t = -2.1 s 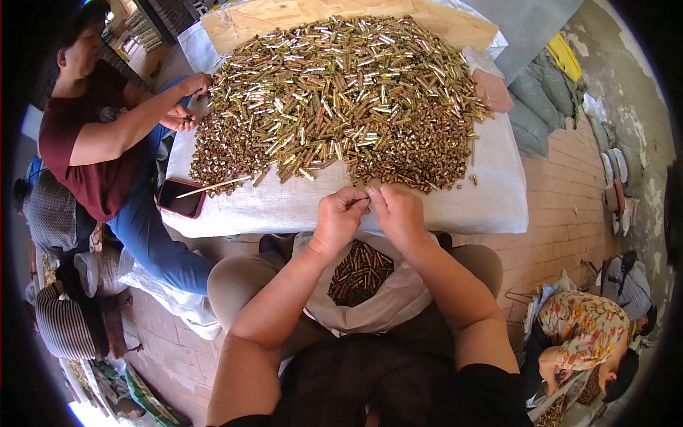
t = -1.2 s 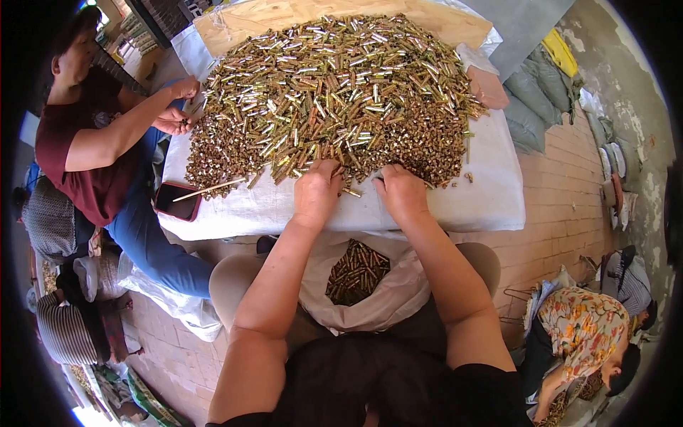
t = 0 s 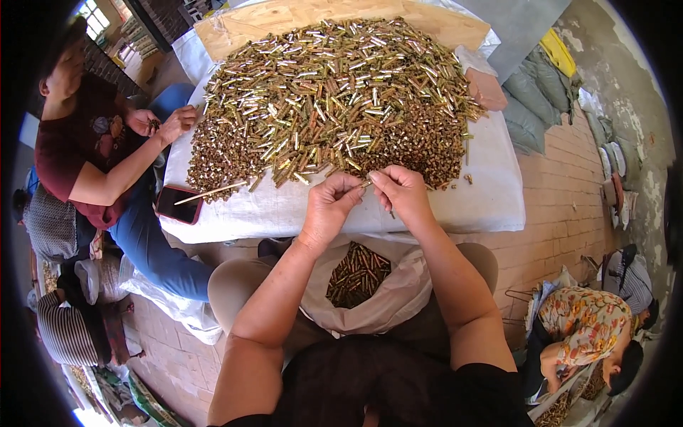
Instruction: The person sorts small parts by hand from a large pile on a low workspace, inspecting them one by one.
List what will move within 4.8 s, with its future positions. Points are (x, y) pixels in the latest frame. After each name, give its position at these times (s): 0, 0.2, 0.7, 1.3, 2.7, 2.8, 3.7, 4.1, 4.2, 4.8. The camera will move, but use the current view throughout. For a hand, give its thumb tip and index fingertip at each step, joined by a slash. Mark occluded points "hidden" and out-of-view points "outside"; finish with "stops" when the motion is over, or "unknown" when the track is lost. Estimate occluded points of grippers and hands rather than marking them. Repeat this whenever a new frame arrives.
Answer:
left hand: (361, 190)/(361, 188) (356, 185)/(356, 183) (354, 179)/(355, 180) (356, 189)/(357, 193) (346, 194)/(340, 191) (341, 187)/(335, 184) (356, 188)/(356, 183) (358, 189)/(358, 187) (358, 190)/(358, 189) (354, 194)/(355, 195)
right hand: (373, 175)/(374, 185) (366, 181)/(366, 191) (366, 185)/(359, 186) (374, 176)/(370, 175) (361, 189)/(370, 186) (360, 189)/(368, 185) (369, 176)/(368, 183) (366, 180)/(371, 189) (365, 182)/(371, 191) (361, 197)/(363, 196)

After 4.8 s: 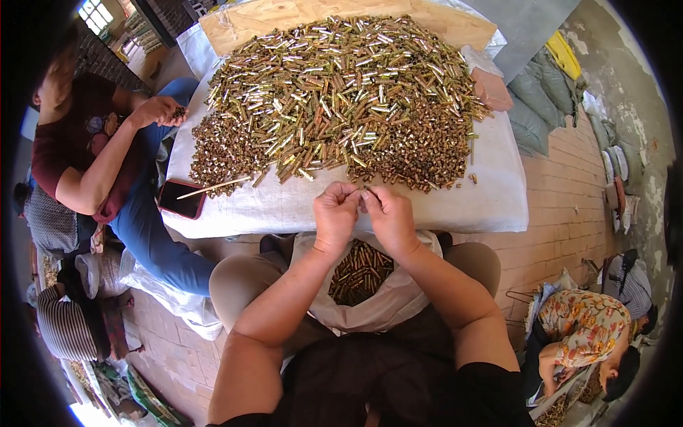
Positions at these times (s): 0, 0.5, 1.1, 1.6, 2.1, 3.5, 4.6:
brass tube sleeve: hidden hidden hidden hidden (328, 177) (383, 230) (378, 269)
left hand: (359, 191)/(360, 192) (350, 189)/(351, 192) (346, 181)/(349, 184) (342, 197)/(336, 191) (340, 180)/(337, 173) (375, 235)/(375, 227) (370, 274)/(373, 271)
right hand: (366, 194)/(367, 193) (362, 199)/(363, 190) (360, 200)/(359, 190) (373, 184)/(375, 179) (379, 182)/(388, 178) (398, 220)/(389, 227) (387, 259)/(392, 270)

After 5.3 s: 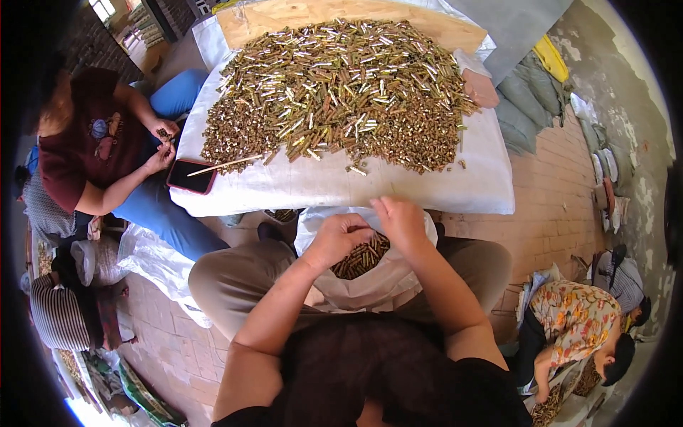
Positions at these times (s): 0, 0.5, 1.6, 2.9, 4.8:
brass tube sleeve: (357, 171) (358, 172) hidden (384, 170) hidden
left hand: (366, 224)/(366, 222) (353, 177)/(353, 172) (353, 194)/(349, 191) (375, 173)/(375, 168) (338, 173)/(340, 165)
right hand: (376, 198)/(384, 204) (367, 170)/(369, 164) (392, 186)/(389, 186) (394, 166)/(388, 168) (383, 180)/(392, 172)

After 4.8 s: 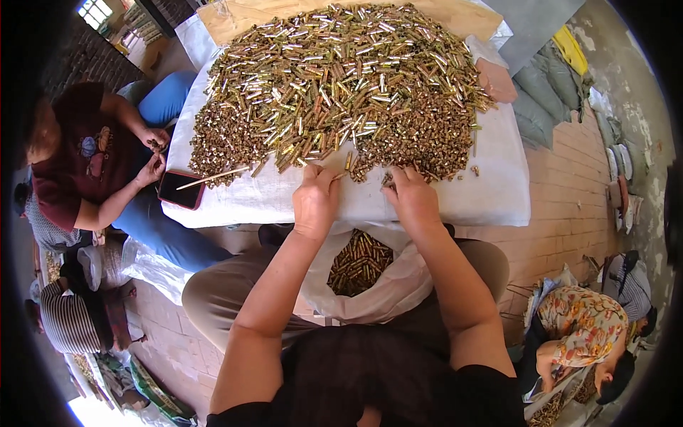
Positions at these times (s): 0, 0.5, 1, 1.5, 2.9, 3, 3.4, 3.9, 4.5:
brass tube sleeve: (339, 176) (358, 191) (381, 201) (379, 206) hidden hidden hidden hidden hidden
left hand: (335, 182)/(336, 173) (352, 197)/(351, 192) (377, 210)/(378, 201) (376, 212)/(379, 206) (385, 206)/(384, 200) (386, 207)/(386, 201) (384, 209)/(384, 208) (369, 208)/(370, 209) (346, 157)/(347, 154)
right hand: (385, 188)/(395, 178) (386, 184)/(393, 182) (391, 188)/(389, 199) (385, 197)/(397, 206) (394, 190)/(393, 196) (396, 190)/(395, 197) (391, 196)/(399, 204) (374, 196)/(384, 202) (384, 185)/(389, 181)

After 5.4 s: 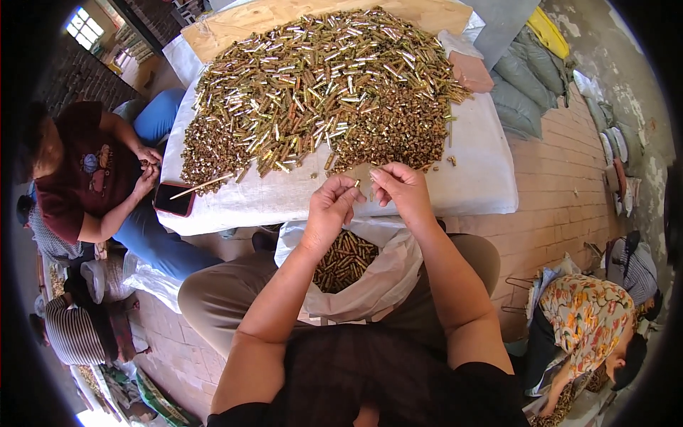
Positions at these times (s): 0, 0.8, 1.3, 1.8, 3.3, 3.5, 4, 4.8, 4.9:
brass tube sleeve: hidden hidden hidden hidden (319, 155) (352, 173) (364, 187) (352, 191) hidden
left hand: (355, 188)/(355, 186) (355, 199)/(356, 199) (338, 201)/(338, 204) (325, 158)/(324, 156) (324, 162)/(322, 155) (348, 178)/(347, 174) (363, 194)/(363, 189) (353, 199)/(353, 198) (350, 198)/(350, 197)
right hand: (372, 174)/(372, 182) (360, 186)/(371, 192) (339, 193)/(353, 198) (352, 172)/(362, 168) (372, 165)/(371, 169) (374, 163)/(372, 170) (371, 171)/(374, 185) (355, 186)/(372, 192) (351, 188)/(368, 194)

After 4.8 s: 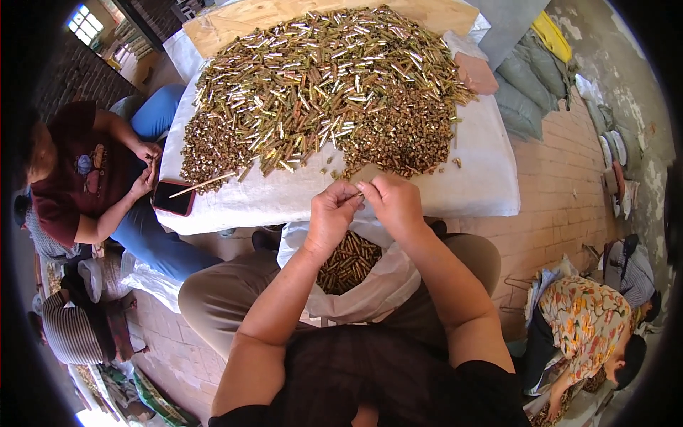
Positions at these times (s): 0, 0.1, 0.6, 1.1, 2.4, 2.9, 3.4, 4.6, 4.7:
brass tube sleeve: hidden hidden hidden hidden (347, 175) (366, 185) (360, 191) hidden hidden
left hand: (358, 200)/(358, 199) (355, 199)/(356, 198) (339, 177)/(336, 172) (327, 153)/(322, 145) (351, 182)/(349, 176) (362, 190)/(362, 185) (359, 195)/(359, 192) (328, 161)/(327, 157) (326, 157)/(325, 150)
right hand: (362, 187)/(378, 193) (357, 189)/(374, 196) (359, 176)/(365, 171) (361, 180)/(376, 176) (378, 175)/(374, 180) (375, 175)/(373, 184) (363, 184)/(372, 192) (358, 177)/(369, 172) (360, 176)/(370, 172)

